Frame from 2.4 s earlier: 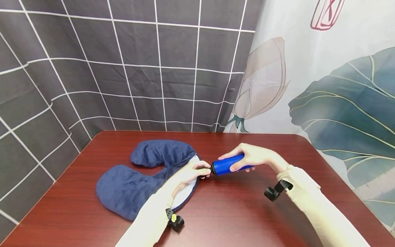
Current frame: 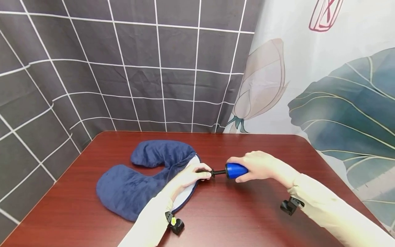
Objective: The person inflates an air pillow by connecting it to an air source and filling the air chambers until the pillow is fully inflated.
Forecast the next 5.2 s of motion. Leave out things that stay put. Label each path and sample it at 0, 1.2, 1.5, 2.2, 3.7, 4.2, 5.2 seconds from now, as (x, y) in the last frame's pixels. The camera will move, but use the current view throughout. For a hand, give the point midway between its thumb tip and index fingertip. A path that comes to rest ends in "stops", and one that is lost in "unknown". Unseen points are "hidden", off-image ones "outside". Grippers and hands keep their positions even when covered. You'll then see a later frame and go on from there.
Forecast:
blue hand air pump: (241, 170) (262, 169) (259, 165) (228, 170) (236, 169) (232, 174) (249, 170)
right hand: (236, 173) (256, 171) (252, 169) (223, 173) (230, 172) (226, 176) (242, 173)

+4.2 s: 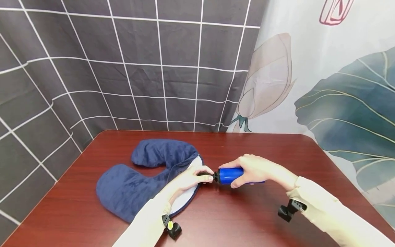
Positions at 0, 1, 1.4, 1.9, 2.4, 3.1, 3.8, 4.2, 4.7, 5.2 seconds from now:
blue hand air pump: (235, 176) (253, 172) (233, 175) (246, 173) (268, 172) (234, 176) (251, 172) (270, 170) (258, 171) (235, 172)
right hand: (229, 177) (246, 175) (226, 177) (241, 176) (262, 174) (226, 178) (245, 175) (264, 171) (252, 172) (227, 173)

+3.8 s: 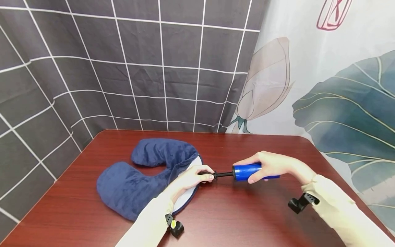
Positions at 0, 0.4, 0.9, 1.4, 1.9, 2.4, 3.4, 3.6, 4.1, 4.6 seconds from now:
blue hand air pump: (250, 172) (268, 170) (257, 170) (234, 171) (245, 169) (266, 169) (237, 171) (247, 170) (268, 169) (242, 169)
right hand: (244, 174) (262, 171) (251, 172) (227, 173) (239, 171) (261, 170) (231, 172) (241, 171) (262, 170) (236, 170)

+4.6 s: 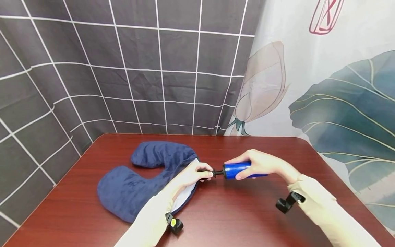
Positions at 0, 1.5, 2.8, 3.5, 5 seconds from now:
blue hand air pump: (240, 170) (264, 167) (232, 169) (258, 165) (235, 168)
right hand: (234, 171) (260, 168) (226, 170) (255, 167) (230, 170)

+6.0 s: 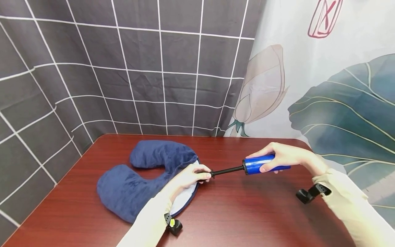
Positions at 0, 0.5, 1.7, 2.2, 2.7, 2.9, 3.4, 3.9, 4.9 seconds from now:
blue hand air pump: (260, 164) (233, 171) (262, 168) (251, 168) (231, 173) (232, 175) (252, 171) (256, 172) (235, 175)
right hand: (256, 166) (228, 172) (259, 168) (247, 169) (226, 174) (228, 175) (249, 172) (252, 172) (232, 177)

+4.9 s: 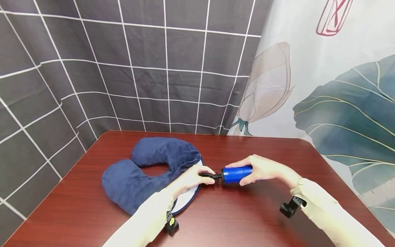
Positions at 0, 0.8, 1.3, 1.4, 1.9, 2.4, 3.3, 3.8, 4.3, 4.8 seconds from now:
blue hand air pump: (239, 174) (265, 176) (243, 177) (239, 177) (240, 179) (261, 180) (234, 182) (249, 180) (270, 181) (246, 179)
right hand: (236, 176) (261, 178) (239, 178) (234, 179) (236, 181) (259, 180) (228, 183) (246, 181) (268, 181) (242, 180)

